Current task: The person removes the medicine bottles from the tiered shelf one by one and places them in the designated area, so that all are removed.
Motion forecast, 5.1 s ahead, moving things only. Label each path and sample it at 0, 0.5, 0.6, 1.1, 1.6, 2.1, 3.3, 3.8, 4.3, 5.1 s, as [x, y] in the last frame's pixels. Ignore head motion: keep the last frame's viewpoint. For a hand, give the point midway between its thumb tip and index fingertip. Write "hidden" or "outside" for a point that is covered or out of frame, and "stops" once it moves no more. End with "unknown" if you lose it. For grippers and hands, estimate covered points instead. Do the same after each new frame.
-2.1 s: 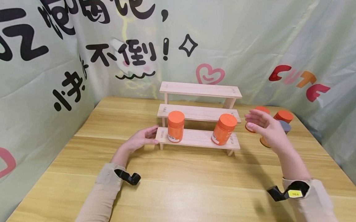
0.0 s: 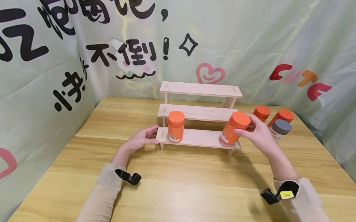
orange medicine bottle: [235, 129] [252, 127] [255, 128] [271, 132] [280, 140] [277, 146] stops
right hand: [240, 123] [260, 121] [264, 122] [279, 128] [287, 136] [285, 142] [285, 142] [292, 135] [289, 125] [245, 116]

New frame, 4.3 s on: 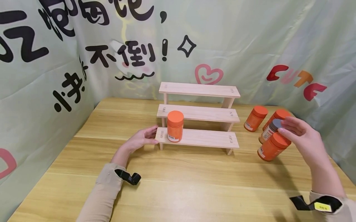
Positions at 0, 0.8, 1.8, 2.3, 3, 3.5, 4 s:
orange medicine bottle: [175, 126] [175, 126] [175, 126] [175, 126] [175, 127] [176, 128] [182, 128]
right hand: [286, 124] [242, 116] [199, 120] [187, 122] [178, 126] [179, 126] [185, 127]

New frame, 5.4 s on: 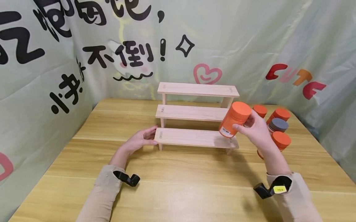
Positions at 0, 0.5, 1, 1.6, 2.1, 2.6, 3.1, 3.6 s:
orange medicine bottle: [235, 120] [263, 117] [289, 112] [311, 120] [314, 131] [303, 142] [297, 144] [297, 145]
right hand: [239, 117] [268, 113] [296, 108] [320, 116] [320, 128] [309, 141] [304, 145] [302, 144]

